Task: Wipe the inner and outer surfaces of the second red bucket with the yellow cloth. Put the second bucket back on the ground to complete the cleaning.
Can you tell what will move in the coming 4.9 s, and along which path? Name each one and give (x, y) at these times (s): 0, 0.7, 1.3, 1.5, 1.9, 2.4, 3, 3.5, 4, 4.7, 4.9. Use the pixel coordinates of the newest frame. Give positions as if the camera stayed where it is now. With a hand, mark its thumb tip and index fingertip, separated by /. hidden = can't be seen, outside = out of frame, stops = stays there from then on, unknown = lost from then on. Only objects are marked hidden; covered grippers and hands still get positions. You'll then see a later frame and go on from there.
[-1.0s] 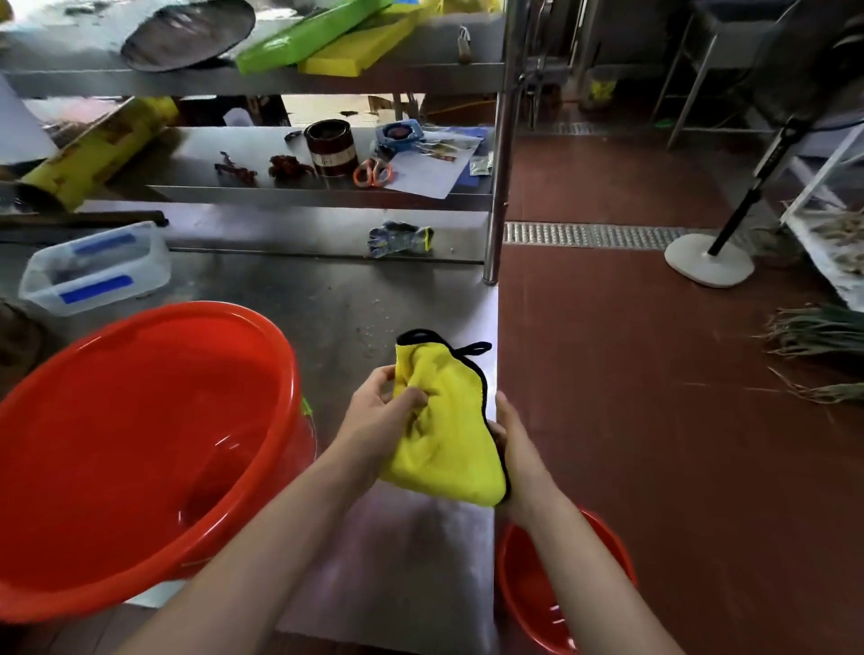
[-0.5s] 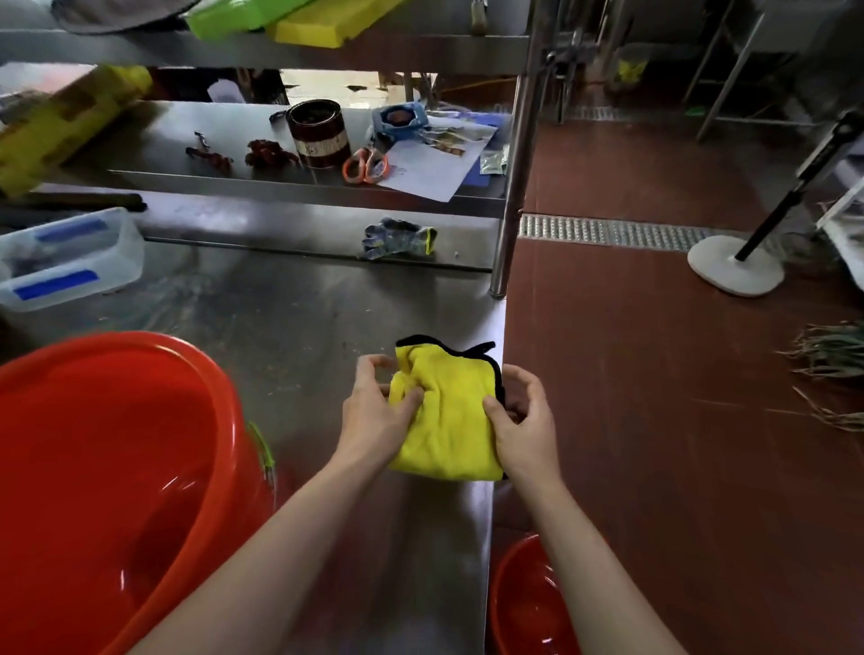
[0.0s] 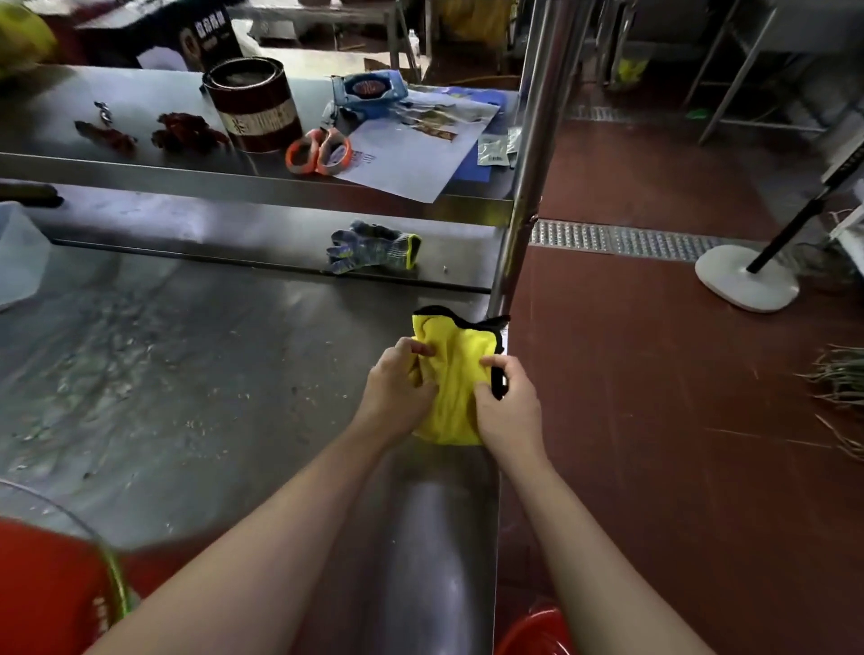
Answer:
yellow cloth with black trim: (455, 375) (444, 353) stops
red plastic bucket: (47, 594) (47, 594) (47, 594) (47, 594) (47, 594) (47, 594) (127, 519) (157, 507) (310, 462) (564, 483) (611, 499)
left hand: (428, 381)/(431, 357) (437, 392)/(436, 354) (404, 394)/(398, 342) (370, 405)/(359, 338) (69, 558)/(77, 415) outside outside outside outside outside unknown
right hand: (481, 385)/(479, 362) (461, 387)/(469, 353) (447, 384)/(455, 341) (423, 389)/(428, 331) (231, 426)/(246, 326) outside outside outside outside outside outside

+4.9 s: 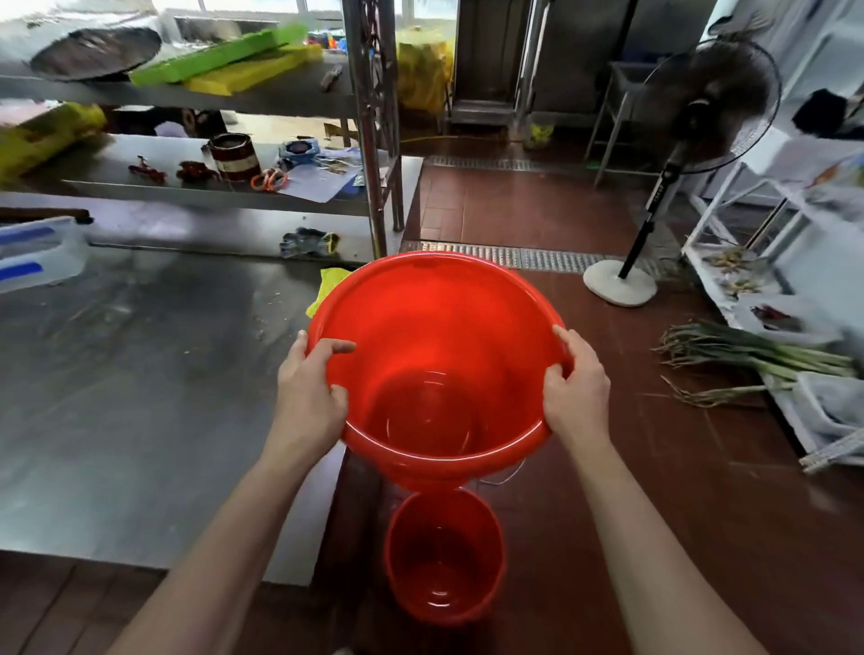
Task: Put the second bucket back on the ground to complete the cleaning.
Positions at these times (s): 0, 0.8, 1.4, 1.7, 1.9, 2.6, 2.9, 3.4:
red plastic bucket: (436, 365) (494, 354) (487, 363) (481, 376) (471, 384) (453, 419) (450, 425) (451, 428)
left hand: (330, 394)/(361, 349) (416, 370)/(432, 334) (434, 368)/(455, 342) (439, 370)/(451, 355) (434, 380)/(444, 368) (428, 414)/(435, 405) (428, 418)/(432, 410) (428, 421)/(429, 414)
right hand: (563, 367)/(560, 326) (603, 346)/(600, 314) (562, 339)/(562, 323) (539, 346)/(538, 329) (521, 355)/(521, 338) (492, 395)/(494, 380) (489, 404)/(492, 390) (491, 403)/(494, 390)

